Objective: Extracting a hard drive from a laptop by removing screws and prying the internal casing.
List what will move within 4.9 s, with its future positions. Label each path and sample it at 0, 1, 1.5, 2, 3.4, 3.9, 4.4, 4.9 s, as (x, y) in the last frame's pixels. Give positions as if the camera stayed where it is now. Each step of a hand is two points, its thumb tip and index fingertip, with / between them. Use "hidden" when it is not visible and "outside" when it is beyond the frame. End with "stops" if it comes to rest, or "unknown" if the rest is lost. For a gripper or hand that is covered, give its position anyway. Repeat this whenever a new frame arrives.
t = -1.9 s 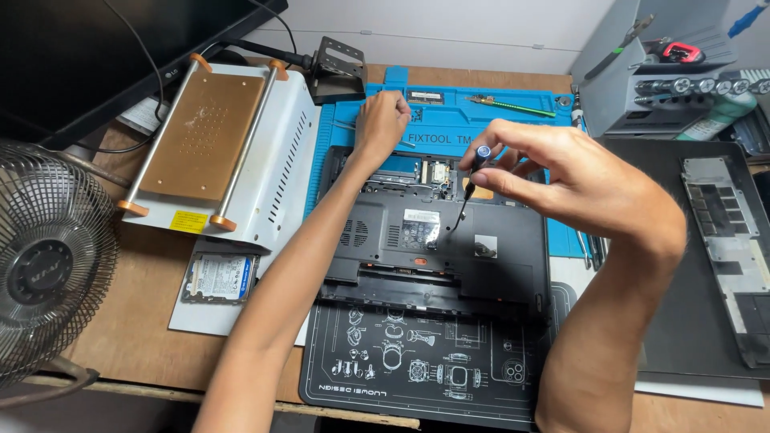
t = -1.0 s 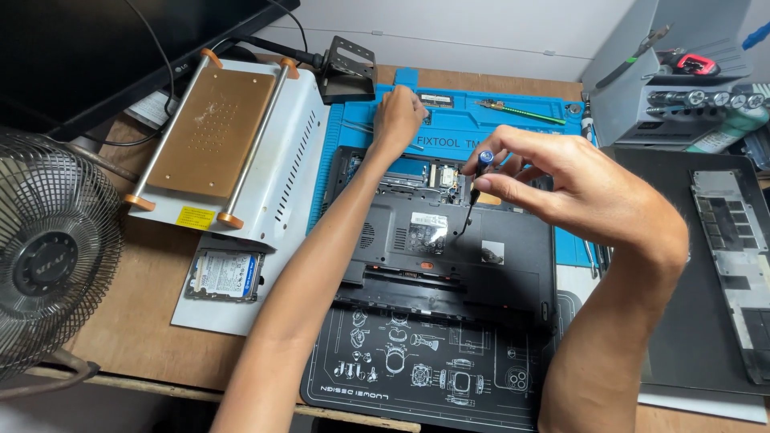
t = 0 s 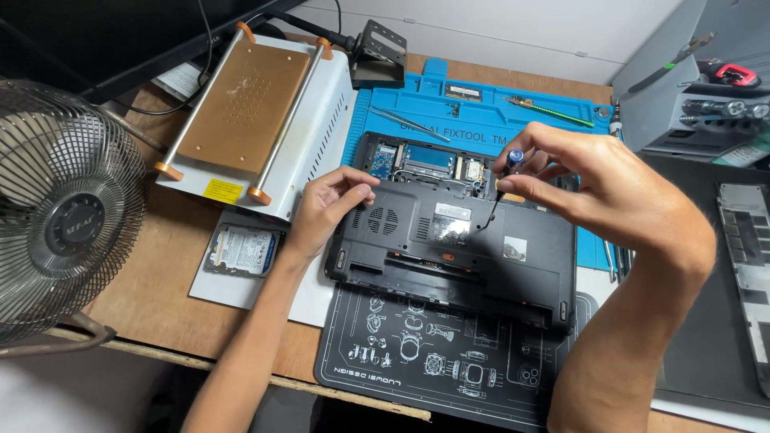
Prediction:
blue-capped precision screwdriver: (500, 192) (361, 247) (356, 247) stops
left hand: (368, 188)/(377, 184) (361, 240)/(367, 248) (353, 256)/(353, 260) (354, 257)/(351, 259) (353, 259)/(349, 262) (352, 257)/(349, 262) (354, 257)/(352, 260) (341, 216)/(355, 223)
right hand: (502, 189)/(504, 181) (360, 267)/(357, 255) (357, 269)/(355, 259) (355, 268)/(352, 256) (351, 271)/(352, 261) (350, 269)/(352, 261) (351, 267)/(352, 259) (350, 270)/(361, 260)

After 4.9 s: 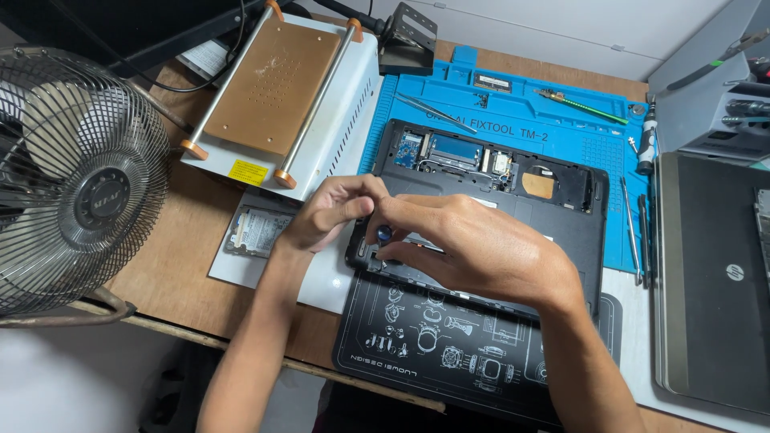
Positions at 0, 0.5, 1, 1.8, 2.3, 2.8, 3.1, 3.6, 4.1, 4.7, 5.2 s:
blue-capped precision screwdriver: (384, 236) (383, 234) (380, 239) (376, 239) (351, 254) (354, 247) (352, 254) (351, 261) (354, 253) (361, 254) (369, 248)
left hand: (371, 203)/(384, 212) (381, 175)/(394, 183) (387, 186)/(398, 194) (369, 249)/(381, 264) (362, 253)/(355, 270) (366, 252)/(348, 268) (361, 251)/(353, 263) (362, 264)/(357, 274) (357, 262)/(363, 273) (361, 269)/(372, 278) (386, 233)/(373, 235)
right hand: (383, 259)/(394, 249) (384, 255)/(396, 246) (379, 259)/(384, 252) (369, 264)/(392, 251) (360, 268)/(368, 261) (369, 269)/(369, 263) (350, 283)/(348, 249) (356, 273)/(354, 262) (350, 277)/(363, 254) (349, 288)/(367, 253) (358, 279)/(380, 249)

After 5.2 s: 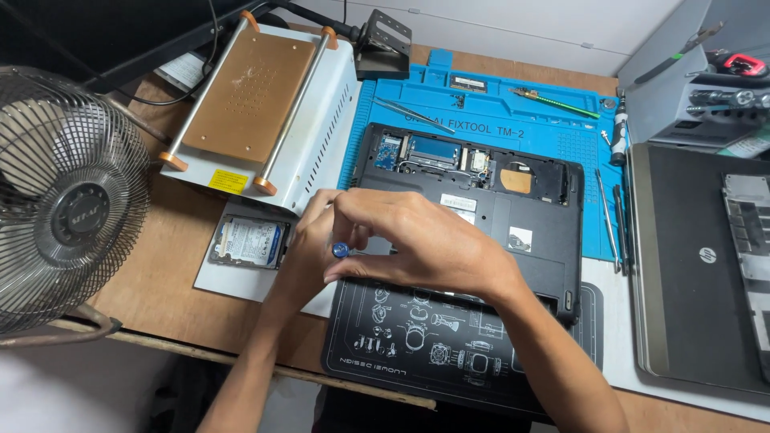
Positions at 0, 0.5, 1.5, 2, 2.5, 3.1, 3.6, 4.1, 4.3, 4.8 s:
blue-capped precision screwdriver: (340, 250) (345, 247) (352, 213) (345, 201) (339, 206) (345, 196) (334, 196) stops
left hand: (364, 236)/(352, 239) (358, 282)/(337, 255) (354, 254)/(333, 213) (355, 245)/(353, 228) (341, 222)/(347, 234) (357, 238)/(355, 216) (344, 232)/(354, 220) (334, 231)/(335, 226) (350, 230)/(354, 225) (352, 235)/(351, 219)
right hand: (330, 281)/(352, 250) (331, 275)/(351, 251) (337, 241)/(360, 211) (331, 226)/(360, 204) (323, 228)/(353, 213) (334, 214)/(337, 192) (328, 214)/(320, 187) (333, 211)/(322, 188) (330, 211)/(323, 190) (328, 210)/(326, 196)

